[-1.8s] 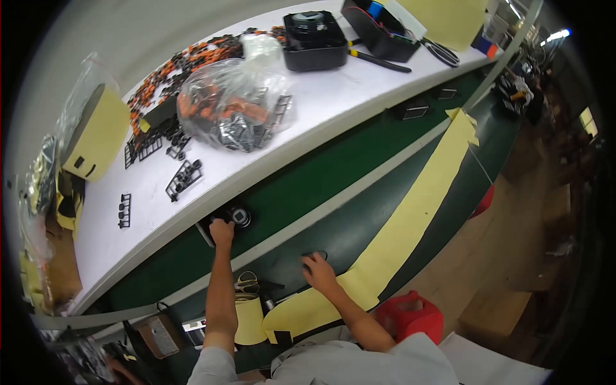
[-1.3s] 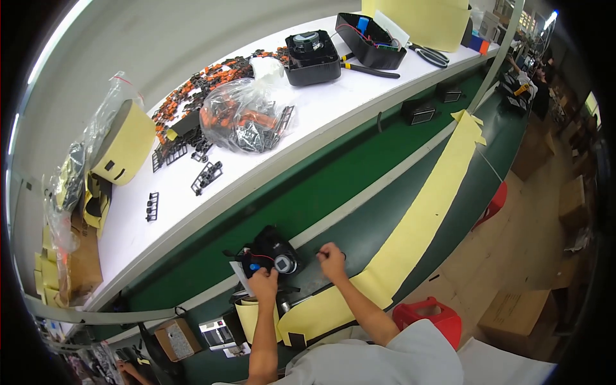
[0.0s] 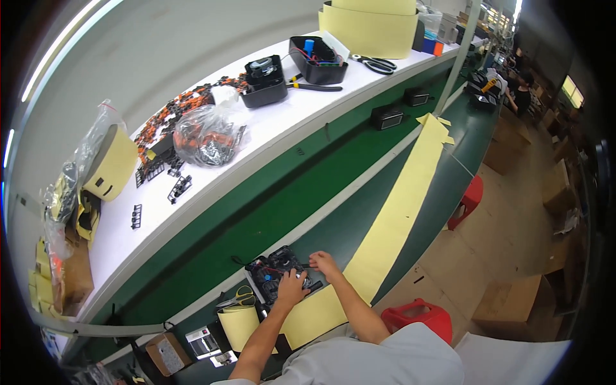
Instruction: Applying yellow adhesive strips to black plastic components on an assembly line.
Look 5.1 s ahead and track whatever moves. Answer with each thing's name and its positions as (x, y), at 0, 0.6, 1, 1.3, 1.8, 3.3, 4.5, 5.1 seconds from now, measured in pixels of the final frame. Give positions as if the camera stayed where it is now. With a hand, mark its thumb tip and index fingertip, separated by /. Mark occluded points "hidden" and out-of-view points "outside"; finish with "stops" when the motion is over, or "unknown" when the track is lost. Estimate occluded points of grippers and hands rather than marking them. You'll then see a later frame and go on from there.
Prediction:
black plastic speaker housing: (277, 274) (280, 269) (279, 268) (284, 268) (279, 268) (264, 275) (274, 272) (272, 273)
left hand: (307, 291)/(304, 272) (272, 277)/(258, 267) (261, 277)/(242, 269) (273, 275)/(274, 266) (263, 271)/(254, 261) (278, 294)/(261, 284) (272, 279)/(262, 275) (270, 281)/(261, 276)
right hand: (311, 254)/(309, 256) (299, 251)/(290, 258) (291, 248)/(280, 253) (290, 256)/(284, 257) (282, 260)/(288, 246) (270, 280)/(275, 254) (273, 284)/(276, 257) (272, 287)/(274, 258)

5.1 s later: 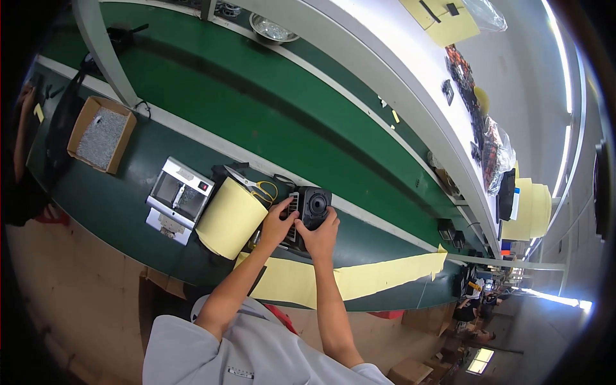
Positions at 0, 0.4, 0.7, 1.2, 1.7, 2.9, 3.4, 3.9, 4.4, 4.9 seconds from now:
black plastic speaker housing: (310, 212) (309, 208) (308, 211) (314, 213) (316, 216) (323, 221) (323, 220) (324, 221) (329, 223) (358, 250)
left hand: (297, 213)/(292, 198) (296, 212)/(291, 197) (295, 212)/(293, 198) (301, 213)/(298, 200) (300, 216)/(296, 201) (306, 216)/(294, 208) (309, 216)/(298, 207) (308, 218)/(301, 211) (321, 227)/(304, 207) (335, 212)/(322, 212)
right hand: (298, 221)/(330, 208) (298, 218)/(330, 206) (297, 219)/(328, 205) (303, 221)/(334, 206) (304, 223)/(332, 208) (310, 225)/(335, 208) (311, 226)/(339, 210) (310, 226)/(339, 210) (327, 210)/(342, 200) (358, 237)/(355, 238)

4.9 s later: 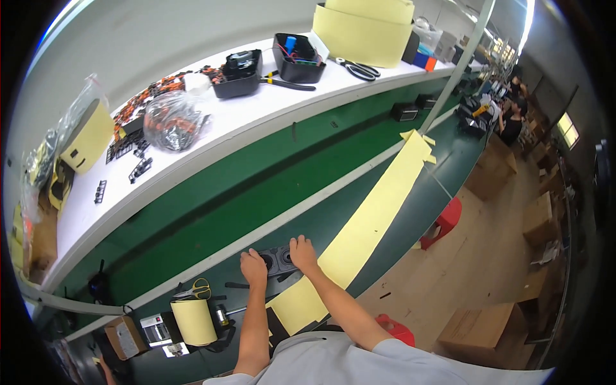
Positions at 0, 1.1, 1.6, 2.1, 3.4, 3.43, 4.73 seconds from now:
black plastic speaker housing: (278, 261) (261, 273) (287, 229) (274, 208) (290, 184) stops
long yellow backing sheet with black foam strips: (345, 256) (345, 256) (345, 256) (345, 256) (333, 265) (334, 263) (352, 231)
left hand: (248, 252)/(246, 259) (241, 260)/(242, 265) (241, 287)/(243, 285) (265, 320)/(258, 318) (254, 299)/(264, 302) (253, 298)/(262, 302) (127, 270)/(124, 268)
right hand: (289, 242)/(294, 243) (276, 271)/(276, 252) (280, 224)/(278, 209) (282, 205)/(272, 195) (282, 313)/(274, 305) (280, 313)/(274, 306) (303, 278)/(309, 278)

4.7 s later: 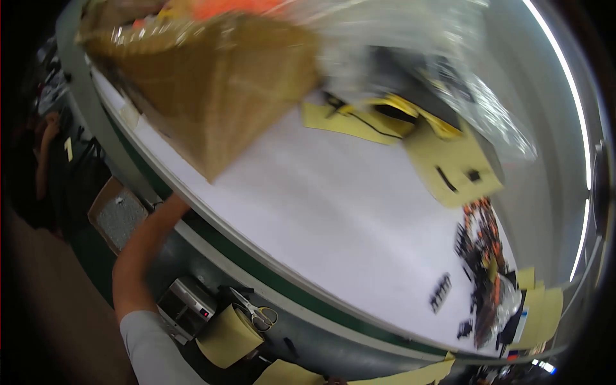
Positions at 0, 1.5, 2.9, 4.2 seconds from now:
left hand: (217, 177)/(217, 168) (351, 359)/(351, 349) (345, 347)/(354, 342) (345, 344)/(343, 334)
right hand: (329, 379)/(327, 379) (346, 368)/(351, 365) (370, 356)/(371, 345) (345, 355)/(365, 339)

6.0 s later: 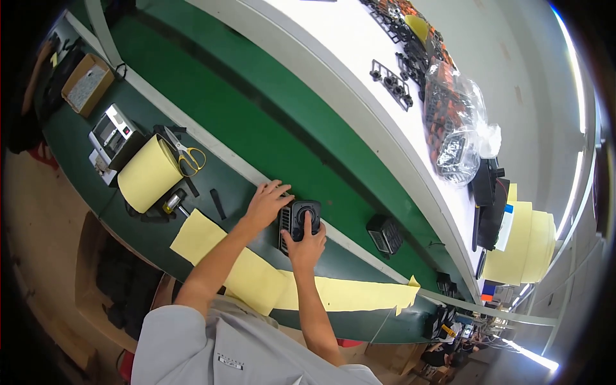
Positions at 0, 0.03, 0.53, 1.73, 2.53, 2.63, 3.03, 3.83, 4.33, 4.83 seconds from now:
black plastic speaker housing: (299, 223) (299, 223) (309, 226) (291, 223) (311, 173) (311, 173) (334, 179) stops
long yellow backing sheet with black foam strips: (327, 294) (327, 294) (327, 294) (327, 294) (300, 299) (304, 301) (310, 302) (305, 317) (326, 326) (358, 337)
left hand: (278, 204)/(284, 194) (280, 203)/(286, 196) (300, 210)/(289, 198) (294, 215)/(281, 210) (208, 268)/(207, 265) (205, 259)/(198, 252) (206, 271)/(205, 276) (229, 225)/(231, 222) (266, 209)/(274, 191) (316, 307)/(330, 270)
right hand: (284, 234)/(309, 214) (283, 234)/(309, 213) (334, 214)/(336, 219) (296, 237)/(295, 219) (303, 187)/(320, 170) (305, 192)/(323, 179) (266, 282)/(274, 277) (281, 271)/(274, 253) (285, 279)/(281, 266) (332, 268)/(340, 251)

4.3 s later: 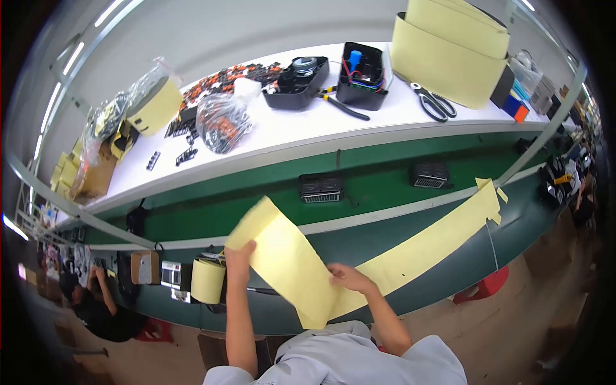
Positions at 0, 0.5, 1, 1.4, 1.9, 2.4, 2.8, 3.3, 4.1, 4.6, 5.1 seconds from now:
long yellow backing sheet with black foam strips: (332, 291) (350, 283) (352, 284) (348, 285) (356, 284) (346, 287) (344, 286) (344, 288) (344, 282) (366, 277) (293, 304)
small black foam strip: hidden hidden hidden (292, 280) (356, 218) (355, 218) (354, 216) (353, 213) hidden hidden hidden
left hand: (253, 244)/(252, 232) (318, 280)/(297, 246) (298, 271)/(294, 270) (292, 263)/(291, 268) (296, 275)/(293, 266) (304, 273)/(300, 265) (306, 272)/(303, 263) (306, 267)/(304, 259) (291, 270)/(300, 275) (369, 281)/(382, 279) (258, 262)/(277, 259)
right hand: (329, 280)/(323, 274) (323, 244)/(325, 228) (303, 266)/(307, 251) (293, 284)/(298, 278) (345, 243)/(357, 220) (332, 244)/(354, 218) (325, 250)/(356, 216) (318, 257)/(354, 218) (297, 269)/(327, 228) (404, 249)/(424, 233) (420, 249)/(434, 232)

